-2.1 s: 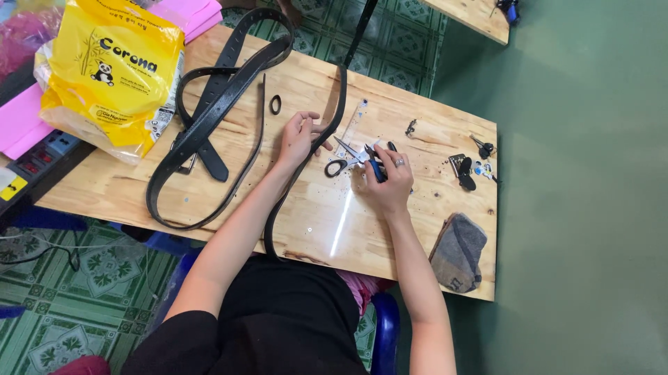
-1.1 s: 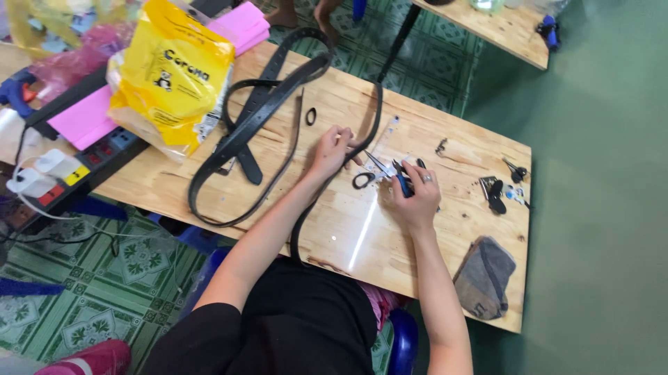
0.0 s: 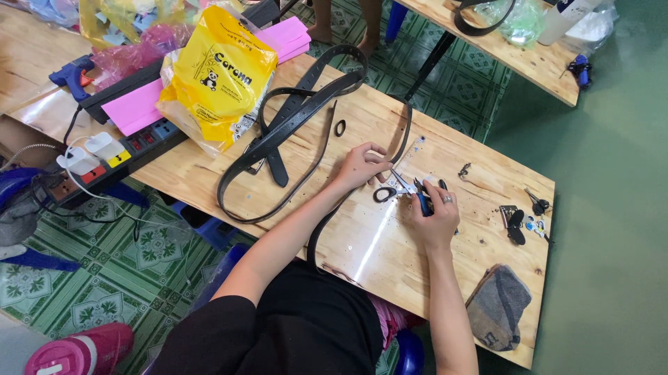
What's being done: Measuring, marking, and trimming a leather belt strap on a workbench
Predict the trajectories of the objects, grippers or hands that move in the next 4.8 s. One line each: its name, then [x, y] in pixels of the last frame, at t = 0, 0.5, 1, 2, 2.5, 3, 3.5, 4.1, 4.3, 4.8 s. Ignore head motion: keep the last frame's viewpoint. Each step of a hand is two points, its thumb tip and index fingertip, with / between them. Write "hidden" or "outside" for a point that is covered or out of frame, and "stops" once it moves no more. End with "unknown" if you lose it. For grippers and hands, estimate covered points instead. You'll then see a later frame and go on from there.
black leather belt strap: [365, 182] [367, 175] [366, 179] [379, 191] stops
left hand: [390, 166]/[385, 153] [387, 157]/[390, 148] [392, 157]/[396, 157] [400, 179]/[403, 177] [401, 181]/[404, 179] [402, 181]/[405, 177] [398, 170]/[400, 169] [402, 179]/[405, 176] stops

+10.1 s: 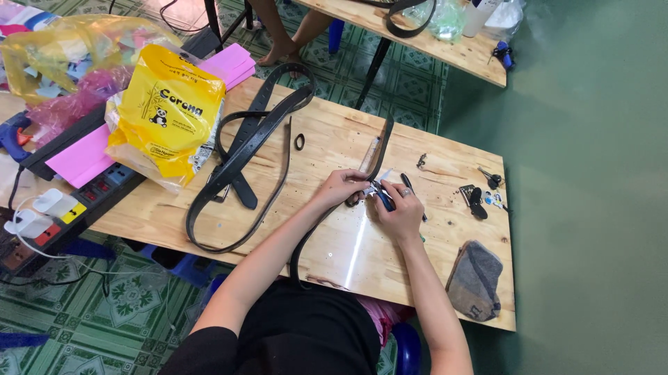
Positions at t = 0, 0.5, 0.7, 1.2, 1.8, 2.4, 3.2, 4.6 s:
left hand: [368, 186]/[368, 177] [363, 181]/[364, 174] [367, 184]/[371, 178] [372, 196]/[378, 191] [370, 190]/[375, 183] [369, 183]/[372, 175] stops
right hand: [376, 196]/[381, 182] [382, 190]/[396, 174] [379, 192]/[392, 177] [370, 197]/[386, 180] [380, 192]/[392, 177] [379, 193]/[385, 180] stops

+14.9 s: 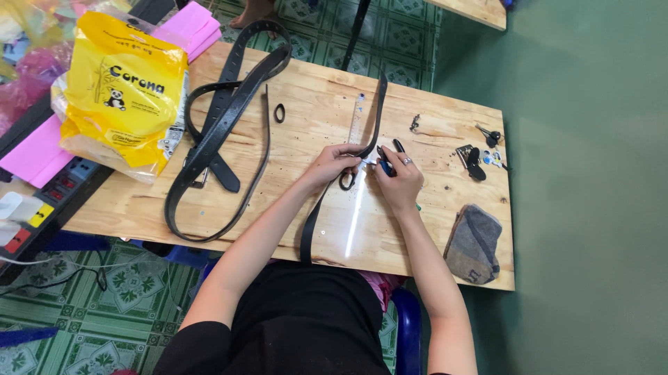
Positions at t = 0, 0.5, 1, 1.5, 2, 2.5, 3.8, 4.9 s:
black leather belt strap: [348, 162] [346, 161] [339, 165] [336, 162] [336, 164] [333, 163] [339, 157] [338, 154]
blue-handled cutting pliers: [386, 162] [381, 166] [381, 166] [384, 164] [381, 168] [383, 168] [364, 175] [365, 178]
left hand: [360, 161]/[365, 147] [360, 160]/[366, 148] [352, 147]/[357, 135] [349, 143]/[354, 132] [353, 146]/[358, 134] [348, 143]/[354, 133] [351, 145]/[359, 144] [357, 154]/[361, 145]
right hand: [379, 162]/[383, 150] [373, 163]/[376, 151] [373, 160]/[376, 149] [370, 161]/[378, 146] [370, 163]/[376, 148] [375, 168]/[379, 155] [372, 165]/[355, 165] [371, 168]/[357, 169]

